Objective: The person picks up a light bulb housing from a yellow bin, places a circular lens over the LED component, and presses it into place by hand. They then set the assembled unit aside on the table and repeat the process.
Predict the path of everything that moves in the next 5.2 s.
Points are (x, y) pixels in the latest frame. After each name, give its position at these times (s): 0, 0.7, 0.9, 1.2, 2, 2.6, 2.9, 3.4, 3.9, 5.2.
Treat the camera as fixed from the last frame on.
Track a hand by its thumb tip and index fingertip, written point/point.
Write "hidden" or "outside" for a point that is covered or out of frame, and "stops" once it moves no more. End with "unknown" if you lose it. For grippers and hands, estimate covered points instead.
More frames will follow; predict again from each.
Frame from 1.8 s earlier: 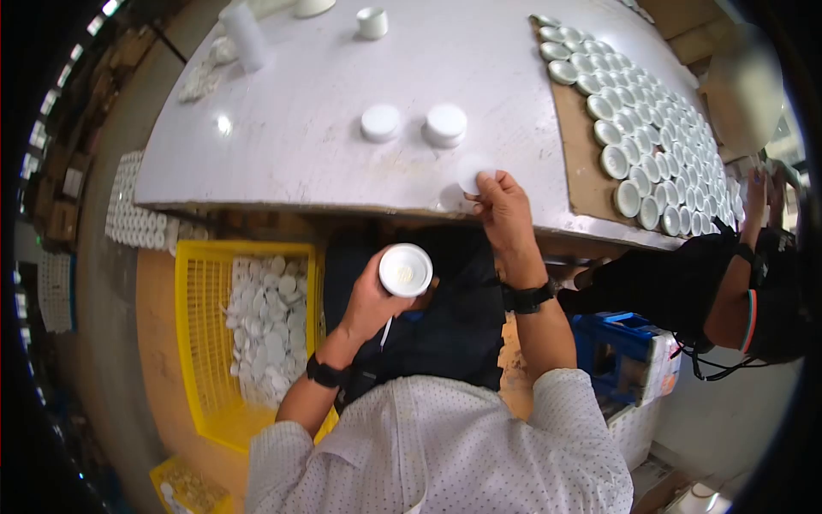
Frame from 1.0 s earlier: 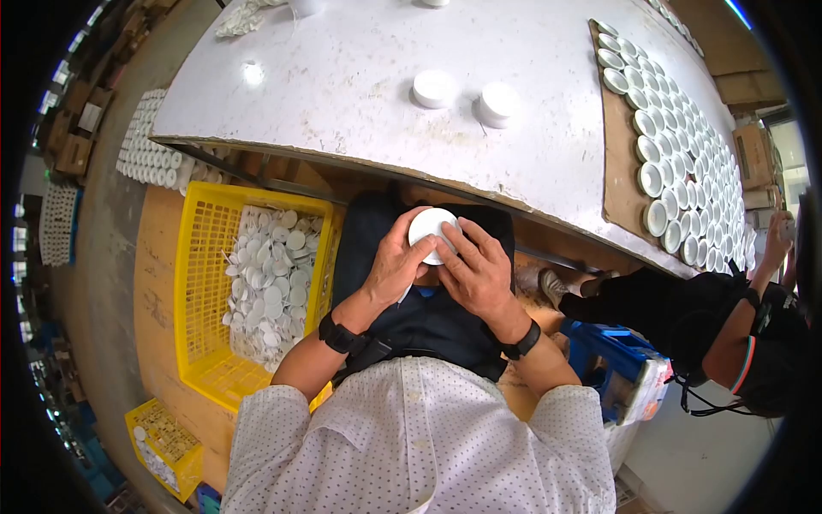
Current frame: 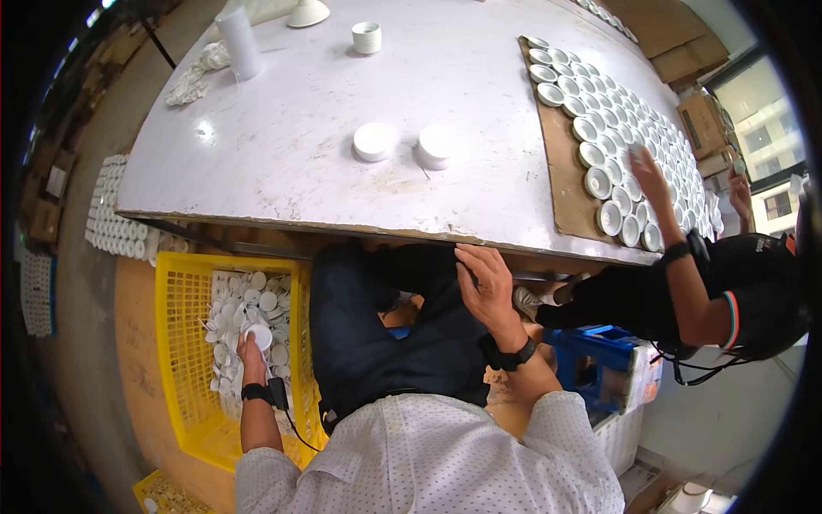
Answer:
white round lamp housing: hidden (477, 91) (477, 91) (477, 90) (413, 281) (363, 311) (362, 310) (369, 313) (397, 291) (394, 281)
white circular lens: hidden hidden hidden hidden hidden (437, 139) (442, 140) (467, 143) (485, 206) (456, 266)
left hand: (251, 333)/(250, 327) (251, 353)/(254, 354) (266, 353)/(272, 357) (281, 359)/(284, 359) (408, 306)/(396, 244) (372, 335)/(360, 291) (372, 331)/(360, 291) (378, 334)/(367, 295) (405, 315)/(394, 272) (404, 305)/(385, 257)
right hand: (462, 264)/(460, 251) (497, 139)/(515, 123) (477, 109)/(508, 94) (462, 91)/(495, 83) (422, 313)/(416, 242) (443, 135)/(457, 144) (452, 132)/(459, 143) (480, 140)/(480, 149) (491, 204)/(488, 208) (468, 253)/(459, 259)

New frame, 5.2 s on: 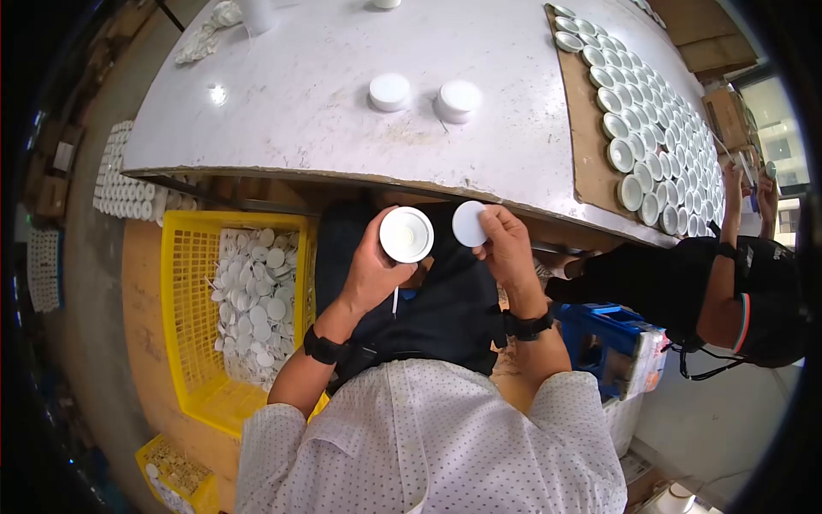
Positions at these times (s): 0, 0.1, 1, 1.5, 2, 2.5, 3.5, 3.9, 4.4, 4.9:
white round lamp housing: (406, 235) (408, 234) (407, 246) (342, 257) (262, 326) hidden hidden hidden hidden hidden
white circular lens: (471, 224) (458, 231) (407, 245) (343, 257) (262, 326) hidden hidden hidden hidden hidden
white round lamp housing: hidden hidden (526, 69) (526, 69) (525, 66) (507, 122) (367, 285) (371, 276) (388, 254) (366, 275)
white circular lens: hidden hidden hidden hidden hidden hidden (459, 96) (483, 111) (420, 230) (374, 265)
left hand: (415, 261)/(398, 210) (418, 263)/(401, 210) (413, 255)/(401, 223) (341, 244)/(341, 226) (263, 327)/(257, 318) (290, 260)/(292, 239) (378, 312)/(373, 266) (382, 304)/(375, 257) (404, 276)/(393, 227) (374, 274)/(370, 244)
right hand: (485, 210)/(475, 217) (472, 217)/(461, 222) (415, 236)/(431, 244) (448, 179)/(456, 176) (512, 72)/(545, 54) (502, 154)/(513, 100) (469, 92)/(476, 110) (496, 117)/(488, 119) (440, 236)/(433, 224) (405, 284)/(378, 272)

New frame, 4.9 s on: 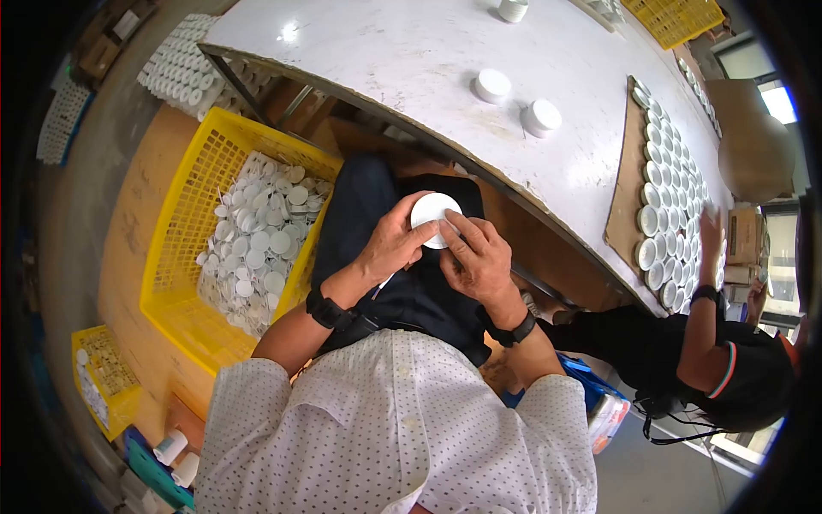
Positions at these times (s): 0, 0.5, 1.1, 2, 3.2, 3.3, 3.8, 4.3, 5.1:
white round lamp housing: (435, 220) (405, 218) (354, 222) hidden hidden hidden hidden hidden hidden
white circular lens: (435, 218) (412, 218) (358, 222) hidden hidden hidden hidden hidden hidden
white round lamp housing: hidden hidden (575, 86) (579, 90) (431, 229) (428, 228) (431, 221) (469, 193) (469, 195)
white circular lens: hidden hidden hidden hidden (543, 116) (542, 116) (561, 133) (507, 190) (458, 211)
left hand: (434, 225)/(435, 201) (407, 223)/(410, 197) (353, 205)/(363, 199) (269, 256)/(260, 251) (424, 277)/(421, 219) (422, 275)/(418, 217) (424, 265)/(422, 212) (459, 233)/(457, 186) (457, 206)/(460, 189)
right hand: (454, 248)/(443, 223) (425, 247)/(416, 226) (380, 254)/(368, 233) (565, 100)/(596, 91) (551, 117)/(560, 132) (551, 112)/(557, 130) (572, 133)/(564, 139) (512, 204)/(514, 190) (474, 241)/(468, 212)

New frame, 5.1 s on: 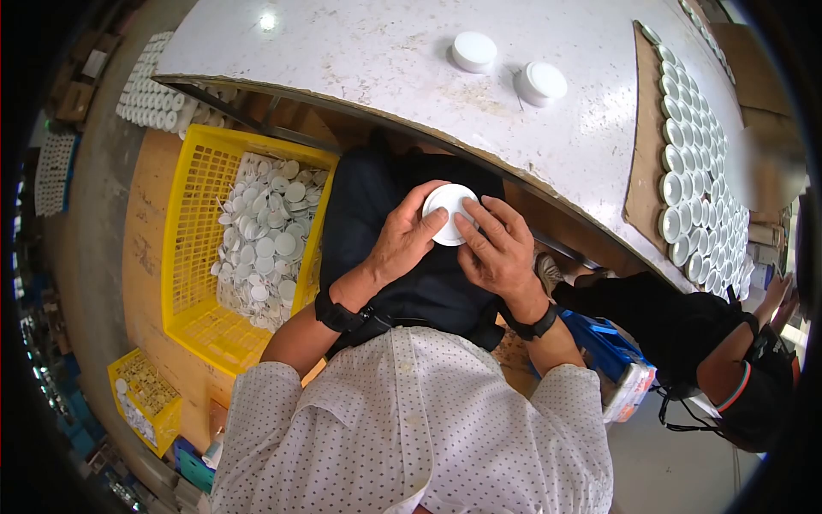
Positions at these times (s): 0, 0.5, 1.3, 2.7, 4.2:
white round lamp housing: (451, 215) (452, 224) (279, 197) hidden hidden
white circular lens: (451, 213) (453, 222) (279, 197) hidden hidden
white round lamp housing: hidden hidden hidden (593, 46) (408, 237)
left hand: (446, 211)/(450, 186) (451, 220)/(454, 196) (281, 203)/(271, 188) (271, 243)/(277, 249) (408, 275)/(392, 215)
right hand: (473, 242)/(461, 216) (467, 246)/(461, 229) (545, 129)/(571, 105) (602, 76)/(624, 75) (544, 69)/(567, 74)

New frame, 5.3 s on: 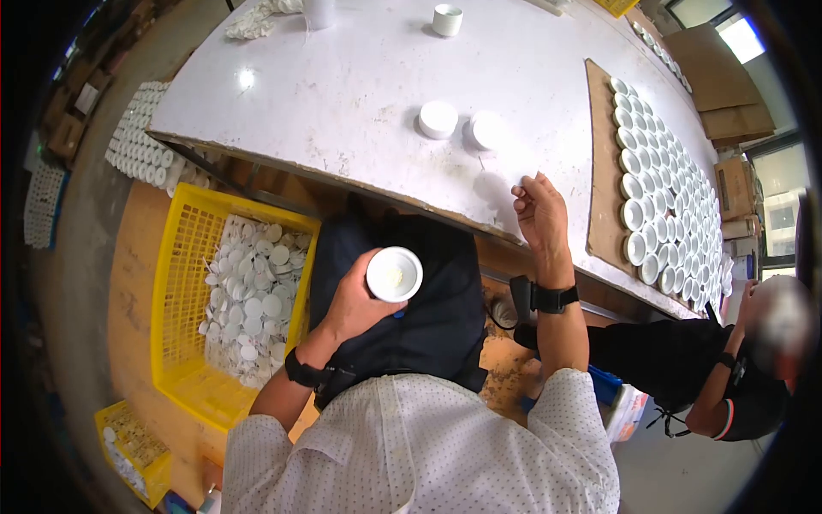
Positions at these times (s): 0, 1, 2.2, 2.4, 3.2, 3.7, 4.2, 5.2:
white round lamp housing: (394, 275) (411, 265) (251, 304) (257, 317) hidden hidden hidden hidden
white circular lens: (516, 167) (400, 268) (251, 304) (258, 317) hidden hidden hidden hidden
white round lamp housing: hidden hidden hidden hidden hidden hidden (536, 240) (388, 294)
stack of white lenses: (485, 131) (485, 131) (481, 130) (478, 128) (502, 124) stops
left hand: (403, 300)/(386, 253) (400, 268)/(396, 244) (257, 307)/(239, 300) (263, 321)/(247, 314) (280, 291)/(275, 282) (314, 265)/(314, 254) (408, 309)/(415, 287) (391, 319)/(387, 271)
right hand: (527, 177)/(525, 176) (422, 290)/(406, 269) (472, 158)/(488, 103) (476, 152)/(479, 102) (490, 138)/(507, 99) (532, 186)/(556, 154) (516, 256)/(531, 199) (520, 127)/(533, 135)

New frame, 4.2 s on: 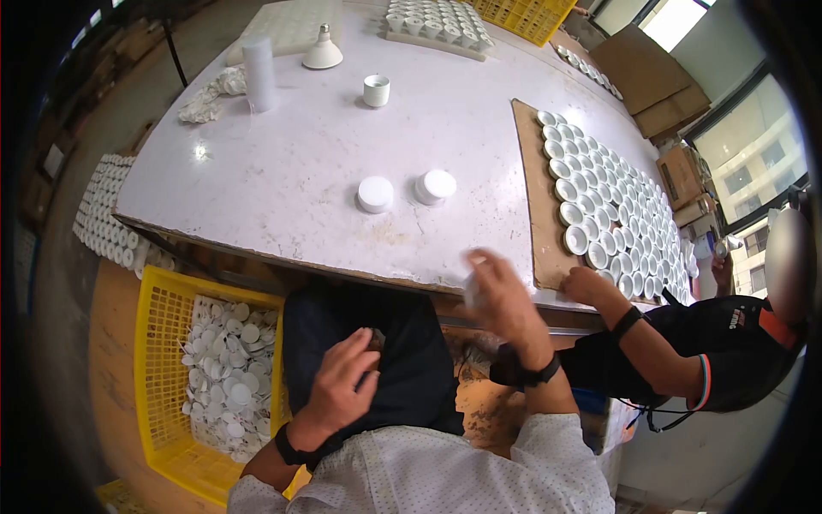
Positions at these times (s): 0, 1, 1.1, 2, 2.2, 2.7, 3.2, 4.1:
white round lamp housing: (479, 290) (354, 361) (351, 360) (353, 361) (358, 353) (360, 327) (365, 336) (261, 339)
white circular lens: hidden (440, 183) (442, 183) (469, 188) (466, 205) (396, 314) (365, 335) (261, 338)
left hand: (373, 372)/(374, 353) (361, 383)/(350, 341) (359, 384)/(346, 341) (362, 382)/(347, 345) (367, 377)/(349, 337) (373, 352)/(352, 305) (370, 341)/(356, 313) (252, 336)/(257, 329)
right hand: (463, 308)/(467, 255) (451, 186)/(466, 190) (448, 181)/(459, 191) (480, 184)/(479, 188) (475, 209)/(472, 203) (401, 309)/(396, 304) (372, 331)/(381, 322) (419, 294)/(420, 292)

